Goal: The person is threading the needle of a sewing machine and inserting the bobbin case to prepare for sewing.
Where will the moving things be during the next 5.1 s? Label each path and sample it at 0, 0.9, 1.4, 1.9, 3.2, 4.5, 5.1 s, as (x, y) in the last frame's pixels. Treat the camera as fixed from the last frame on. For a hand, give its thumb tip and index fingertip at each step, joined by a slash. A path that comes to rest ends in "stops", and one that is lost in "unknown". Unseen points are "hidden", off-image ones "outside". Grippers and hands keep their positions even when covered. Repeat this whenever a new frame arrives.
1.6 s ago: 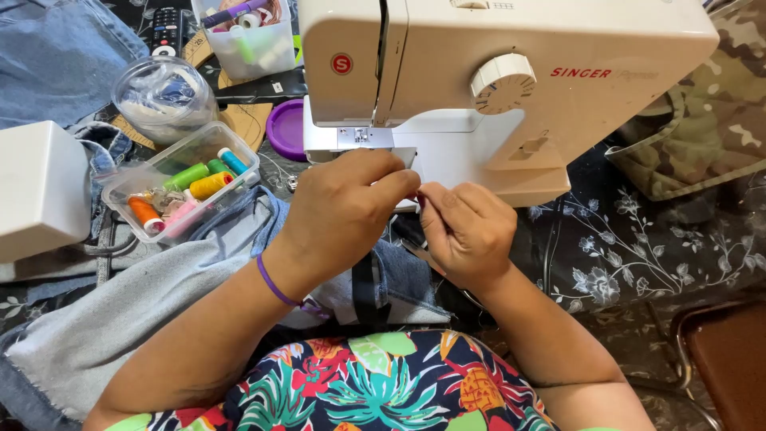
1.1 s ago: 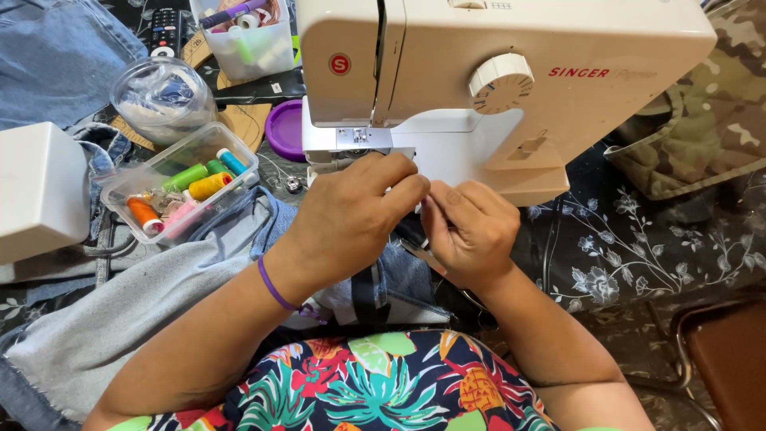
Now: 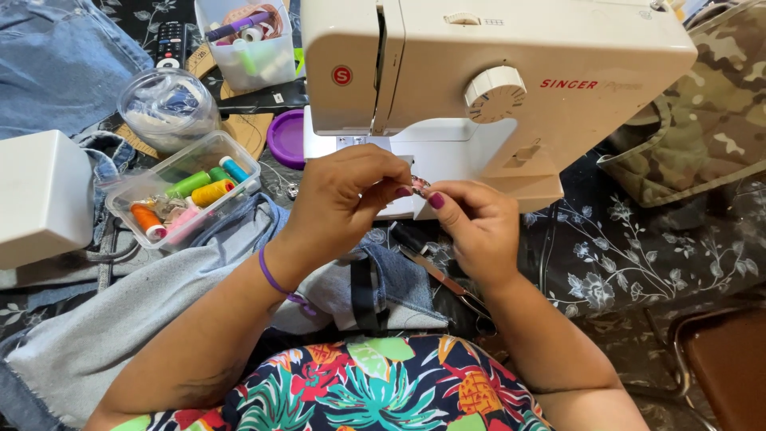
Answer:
small metal bobbin: (420, 187) (424, 214) (421, 211) (420, 218) (420, 222) outside (659, 7)
left hand: (408, 180)/(412, 186) (416, 208)/(416, 212) (420, 204)/(421, 205) (417, 214)/(418, 214) (420, 216)/(418, 215) (567, 82)/(563, 113) (517, 116)/(518, 132)
right hand: (433, 191)/(426, 190) (428, 210)/(424, 215) (422, 223)/(424, 231) (424, 228)/(425, 233) (426, 237)/(427, 244) outside outside/(716, 10)

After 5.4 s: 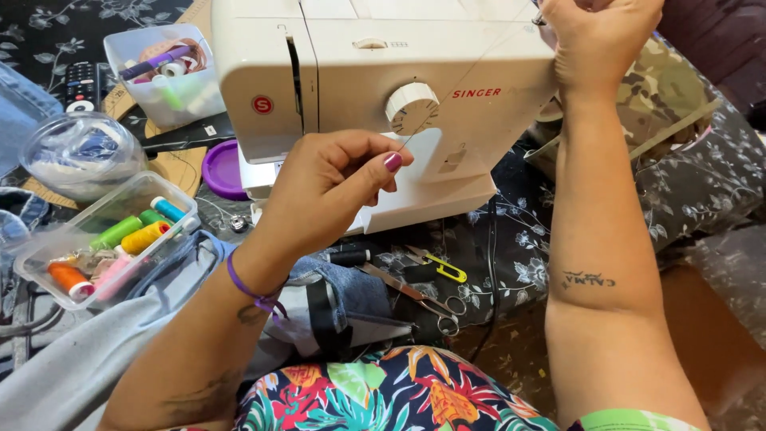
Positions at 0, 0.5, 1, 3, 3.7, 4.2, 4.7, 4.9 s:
black thread spool: (349, 257) (349, 257) (349, 257) outside outside stops
left hand: (396, 161)/(409, 166) (383, 154)/(396, 161) (381, 162)/(390, 168) (357, 167)/(359, 81) (371, 192)/(381, 100) (376, 195)/(392, 114) (378, 208)/(399, 147) (381, 207)/(402, 158)
right hand: outside/(589, 20) outside/(565, 3) (551, 31)/(563, 27) outside (523, 86)/(478, 54) (520, 94)/(503, 85) (554, 92)/(536, 90) (570, 95)/(538, 97)

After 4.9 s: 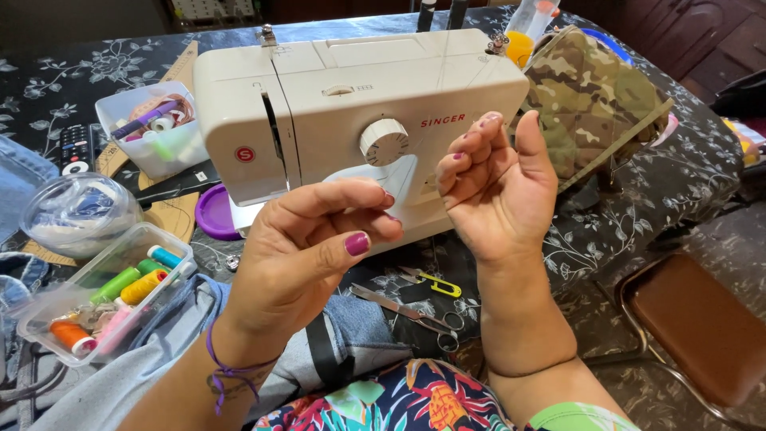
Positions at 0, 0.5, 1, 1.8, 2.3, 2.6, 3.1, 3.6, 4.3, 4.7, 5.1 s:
left hand: (362, 245)/(377, 196) (357, 243)/(373, 193) (372, 244)/(376, 209) (383, 253)/(390, 234) (386, 254)/(395, 242) stops
right hand: (528, 120)/(500, 125) (531, 113)/(478, 92) (500, 133)/(492, 127) (502, 147)/(487, 141) (504, 148)/(491, 143) (505, 139)/(490, 132) (496, 133)/(479, 118) stops

